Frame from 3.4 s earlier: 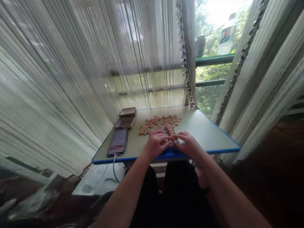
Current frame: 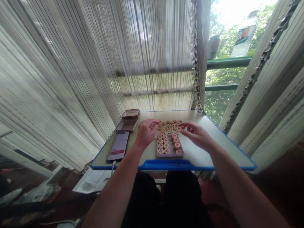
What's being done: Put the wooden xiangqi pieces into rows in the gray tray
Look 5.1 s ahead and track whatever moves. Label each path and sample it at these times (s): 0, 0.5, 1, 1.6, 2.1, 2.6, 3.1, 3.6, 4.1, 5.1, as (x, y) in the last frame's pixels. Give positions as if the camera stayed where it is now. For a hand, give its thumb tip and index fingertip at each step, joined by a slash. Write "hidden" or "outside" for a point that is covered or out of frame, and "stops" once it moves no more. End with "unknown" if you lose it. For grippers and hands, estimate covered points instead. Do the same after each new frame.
round wooden xiangqi piece with red character: hidden hidden (170, 127) (170, 128) (170, 128) (170, 128) (169, 127) (175, 128) (183, 151) (181, 149)
left hand: (157, 125)/(159, 124) (164, 120)/(165, 120) (167, 127)/(169, 128) (168, 128)/(169, 128) (170, 129)/(171, 130) (170, 129)/(171, 129) (169, 126)/(169, 128) (173, 129)/(174, 127) (181, 154)/(181, 148) (180, 155)/(181, 153)
right hand: (181, 131)/(178, 127) (174, 123)/(171, 122) (171, 128)/(170, 129) (172, 130)/(171, 131) (172, 130)/(171, 130) (172, 131)/(172, 130) (172, 130)/(171, 130) (177, 132)/(177, 128) (184, 154)/(185, 150) (184, 153)/(182, 152)

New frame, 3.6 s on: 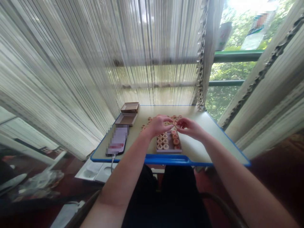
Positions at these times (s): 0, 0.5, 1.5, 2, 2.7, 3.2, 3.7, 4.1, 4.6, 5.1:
round wooden xiangqi piece with red character: (174, 125) (181, 148) (180, 146) (181, 146) (181, 147) (180, 147) (181, 150) (178, 147) stops
left hand: (173, 126)/(174, 123) (180, 150)/(180, 145) (179, 151)/(180, 149) (179, 152)/(181, 150) (179, 152)/(180, 149) (179, 152)/(180, 149) (179, 153)/(179, 149) (148, 128)/(148, 126) (140, 127)/(143, 126) (145, 130)/(145, 130)
right hand: (177, 128)/(177, 124) (182, 151)/(184, 146) (182, 150)/(180, 148) (182, 149)/(180, 149) (182, 149)/(180, 148) (182, 149)/(180, 149) (183, 150)/(181, 150) (170, 136)/(167, 136) (149, 127)/(145, 129) (148, 129)/(145, 130)

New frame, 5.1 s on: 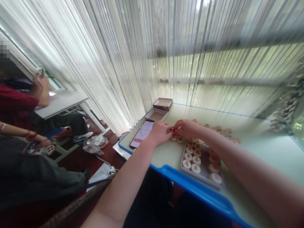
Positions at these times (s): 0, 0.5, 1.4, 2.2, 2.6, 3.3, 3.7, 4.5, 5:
round wooden xiangqi piece with red character: (173, 129) (173, 129) (181, 125) (210, 132) (207, 136) (204, 145) stops
left hand: (173, 132)/(172, 131) (173, 131)/(172, 129) (182, 128)/(181, 123) (210, 139)/(210, 132) (206, 136)/(206, 133) (201, 137)/(200, 136) stops
right hand: (176, 132)/(173, 132) (178, 130)/(175, 130) (182, 129)/(181, 125) (209, 141)/(207, 136) (210, 143)/(209, 138) (205, 153)/(205, 148) (205, 154)/(202, 149) (205, 153)/(202, 149) (206, 151)/(203, 147)

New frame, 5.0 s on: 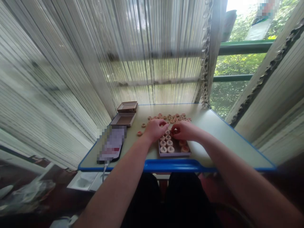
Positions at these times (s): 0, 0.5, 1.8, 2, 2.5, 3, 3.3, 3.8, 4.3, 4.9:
left hand: (168, 125)/(167, 126) (167, 125)/(167, 126) (162, 121)/(164, 119) (162, 120)/(163, 117) (158, 117)/(162, 114) (157, 116)/(161, 113) (154, 116)/(160, 113) (137, 111)/(150, 112) (145, 112)/(146, 113) (154, 123)/(158, 123)
right hand: (175, 135)/(172, 134) (175, 135)/(172, 134) (180, 123)/(178, 121) (179, 123)/(178, 122) (180, 123)/(178, 122) (182, 121)/(178, 121) (183, 121)/(179, 121) (178, 122)/(174, 122) (157, 121)/(154, 121) (163, 123)/(160, 125)

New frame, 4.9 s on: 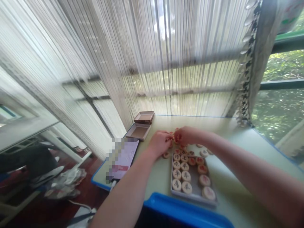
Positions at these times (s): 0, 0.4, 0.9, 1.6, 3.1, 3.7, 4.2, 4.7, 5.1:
round wooden xiangqi piece with red character: (173, 137) (174, 137) (175, 135) (175, 135) (192, 154) (191, 156) (191, 157) (192, 159) (192, 159)
left hand: (170, 140)/(175, 140) (172, 141)/(176, 140) (174, 138)/(175, 136) (176, 138)/(176, 135) (183, 151)/(191, 154) (184, 152)/(193, 157) (184, 153)/(193, 158) (175, 142)/(180, 140) (173, 142)/(179, 141)
right hand: (181, 141)/(177, 143) (177, 142)/(179, 143) (180, 138)/(177, 138) (179, 138)/(177, 136) (195, 161)/(194, 155) (194, 162)/(192, 156) (194, 163)/(192, 157) (207, 149)/(204, 147) (209, 152)/(205, 151)

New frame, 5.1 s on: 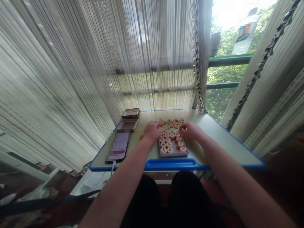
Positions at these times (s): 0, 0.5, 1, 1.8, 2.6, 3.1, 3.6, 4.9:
left hand: (158, 128)/(162, 126) (156, 128)/(159, 125) (153, 131)/(154, 124) (155, 124)/(156, 121) (156, 123)/(159, 122) (158, 121)/(160, 120) (160, 122)/(163, 121) (165, 138)/(174, 141)
right hand: (182, 130)/(180, 131) (179, 130)/(180, 125) (182, 129)/(179, 126) (167, 121)/(163, 121) (168, 119)/(164, 119) (172, 121)/(170, 121) (177, 119)/(172, 118) (172, 121)/(171, 120)

